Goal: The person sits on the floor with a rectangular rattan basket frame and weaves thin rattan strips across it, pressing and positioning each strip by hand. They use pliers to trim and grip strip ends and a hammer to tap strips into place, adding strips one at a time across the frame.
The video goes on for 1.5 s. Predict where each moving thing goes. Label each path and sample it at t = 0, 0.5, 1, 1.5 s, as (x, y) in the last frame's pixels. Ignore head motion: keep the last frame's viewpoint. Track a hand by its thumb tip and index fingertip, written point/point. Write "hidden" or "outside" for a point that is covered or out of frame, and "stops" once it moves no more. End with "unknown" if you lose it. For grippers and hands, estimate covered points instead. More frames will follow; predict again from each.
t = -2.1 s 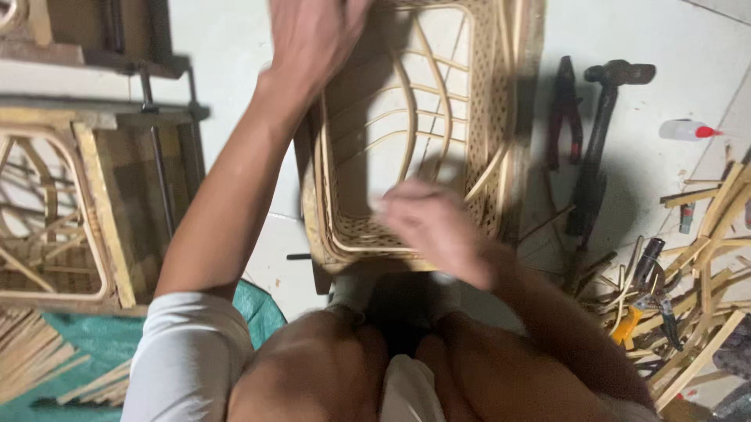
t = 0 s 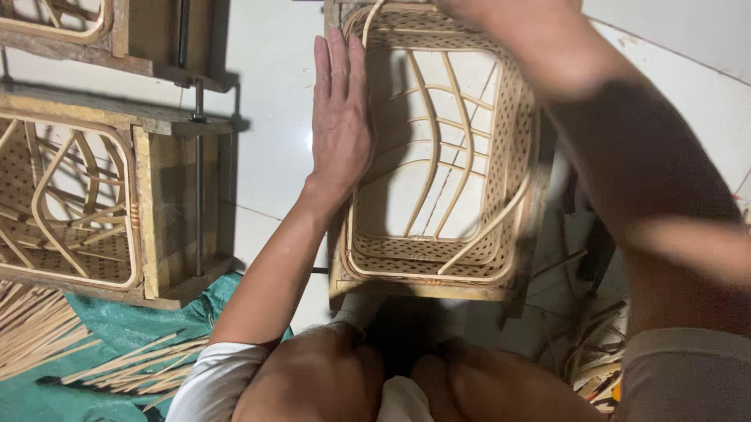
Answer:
long bent rattan strip: (528, 176) (537, 185) (519, 201) (518, 192)
left hand: (339, 106)/(350, 35) (378, 44)/(336, 7) (364, 43)/(345, 45) (365, 37)/(343, 48)
right hand: (440, 30)/(438, 14) (425, 34)/(431, 26) (386, 56)/(407, 43) (343, 228)/(357, 237)

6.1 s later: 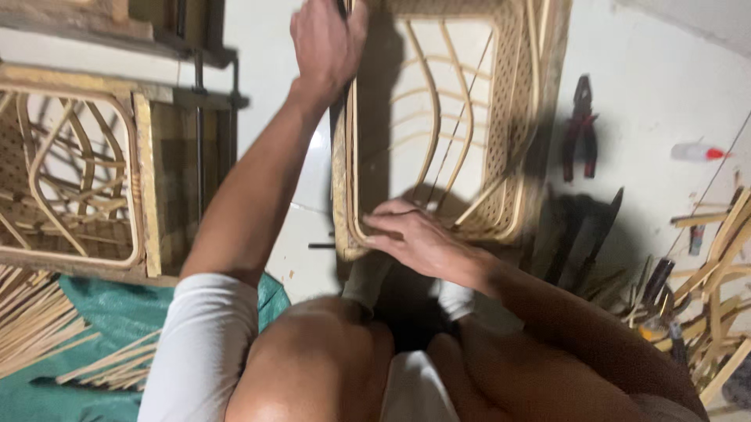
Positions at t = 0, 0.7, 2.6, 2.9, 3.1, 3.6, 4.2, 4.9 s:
rattan basket in wooden mold: (444, 117) (433, 121) hidden hidden hidden (413, 112) (427, 113) (426, 124)
pruning shears with yellow and black handles: (663, 328) (663, 328) (663, 328) (663, 328) (663, 328) (632, 350) (633, 230) (457, 76)
long bent rattan strip: (528, 141) (529, 137) hidden hidden hidden (467, 128) (517, 133) (527, 137)
right hand: (375, 234)/(369, 218) outside (673, 270)/(666, 277) (565, 266)/(592, 263) (591, 267)/(607, 268) (610, 328)/(652, 329) (630, 225)/(621, 206) (438, 103)/(443, 77)

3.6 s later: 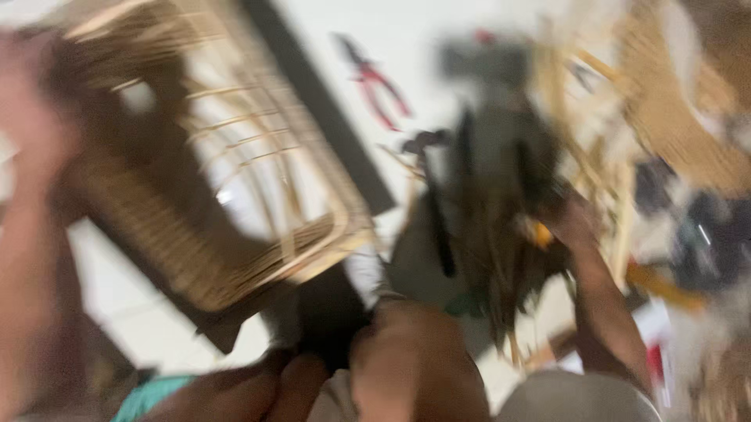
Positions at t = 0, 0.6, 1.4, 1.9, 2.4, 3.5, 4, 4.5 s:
rattan basket in wooden mold: (205, 147) (212, 142) (219, 152) (215, 152) (210, 151) (202, 154) hidden hidden
pruning shears with yellow and black handles: (546, 223) (393, 157) (188, 111) (168, 88) (182, 88) (369, 40) stops
long bent rattan strip: (270, 129) (300, 113) (306, 112) (302, 111) (298, 111) (294, 119) (308, 142) (273, 114)
left hand: (67, 67)/(72, 31) (95, 46)/(99, 20) (122, 65)/(109, 33) unknown
right hand: (526, 213)/(560, 192) (422, 142)/(407, 130) (201, 131)/(200, 101) (178, 104)/(171, 92) (177, 101)/(182, 96) (210, 42)/(197, 2) (227, 43)/(237, 41) (286, 22)/outside

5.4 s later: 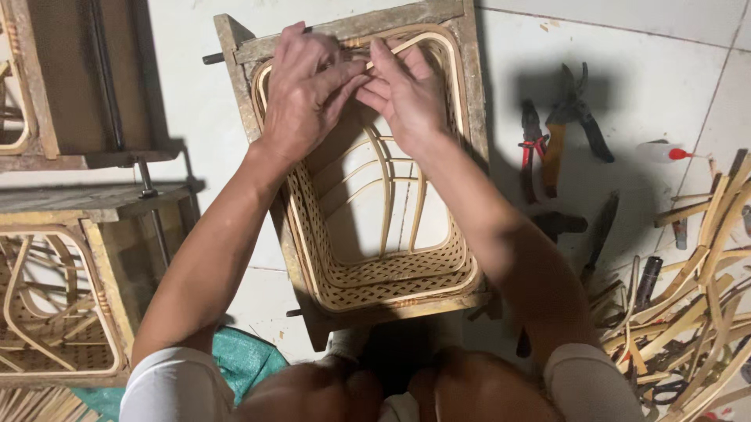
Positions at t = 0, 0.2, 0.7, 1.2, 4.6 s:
rattan basket in wooden mold: (364, 170) (362, 171) (363, 171) (365, 170) (375, 182)
long bent rattan strip: (462, 123) (462, 127) (468, 120) (471, 129) (474, 179)
left hand: (364, 80)/(365, 65) (360, 94)/(360, 74) (363, 89)/(363, 72) (374, 88)/(362, 79) (363, 93)/(355, 90)
right hand: (379, 44)/(373, 50) (383, 49)/(376, 55) (385, 49)/(384, 61) (388, 75)/(388, 76) (540, 256)/(545, 264)

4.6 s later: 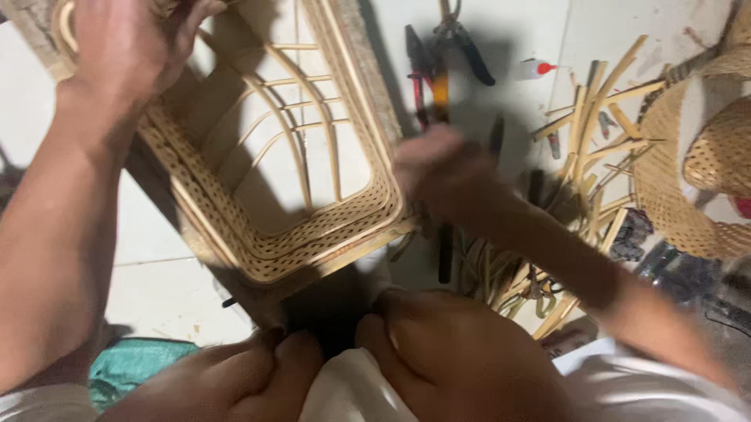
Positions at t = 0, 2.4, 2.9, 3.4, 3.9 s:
ball-peen hammer: (446, 229) (319, 238) (415, 218) (430, 233) outside
long bent rattan strip: (358, 105) hidden hidden (360, 83) (352, 69)
right hand: (431, 170)/(437, 178) (325, 249)/(316, 226) (405, 241)/(404, 200) (419, 243)/(415, 235) outside

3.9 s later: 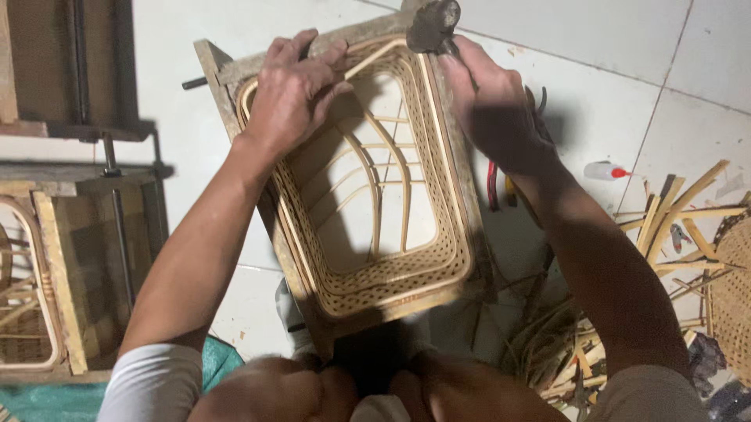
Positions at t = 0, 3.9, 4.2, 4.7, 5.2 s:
rattan basket in wooden mold: (358, 176) hidden (351, 185) (353, 188) (360, 197)
ball-peen hammer: (455, 61) (487, 185) (492, 146) (464, 146) (464, 146)
long bent rattan strip: (446, 152) hidden (434, 144) (428, 145) (435, 161)
right hand: (465, 61)/(458, 48) (493, 210)/(486, 202) (484, 130)/(480, 133) (451, 152)/(446, 159) (277, 212)/(276, 207)

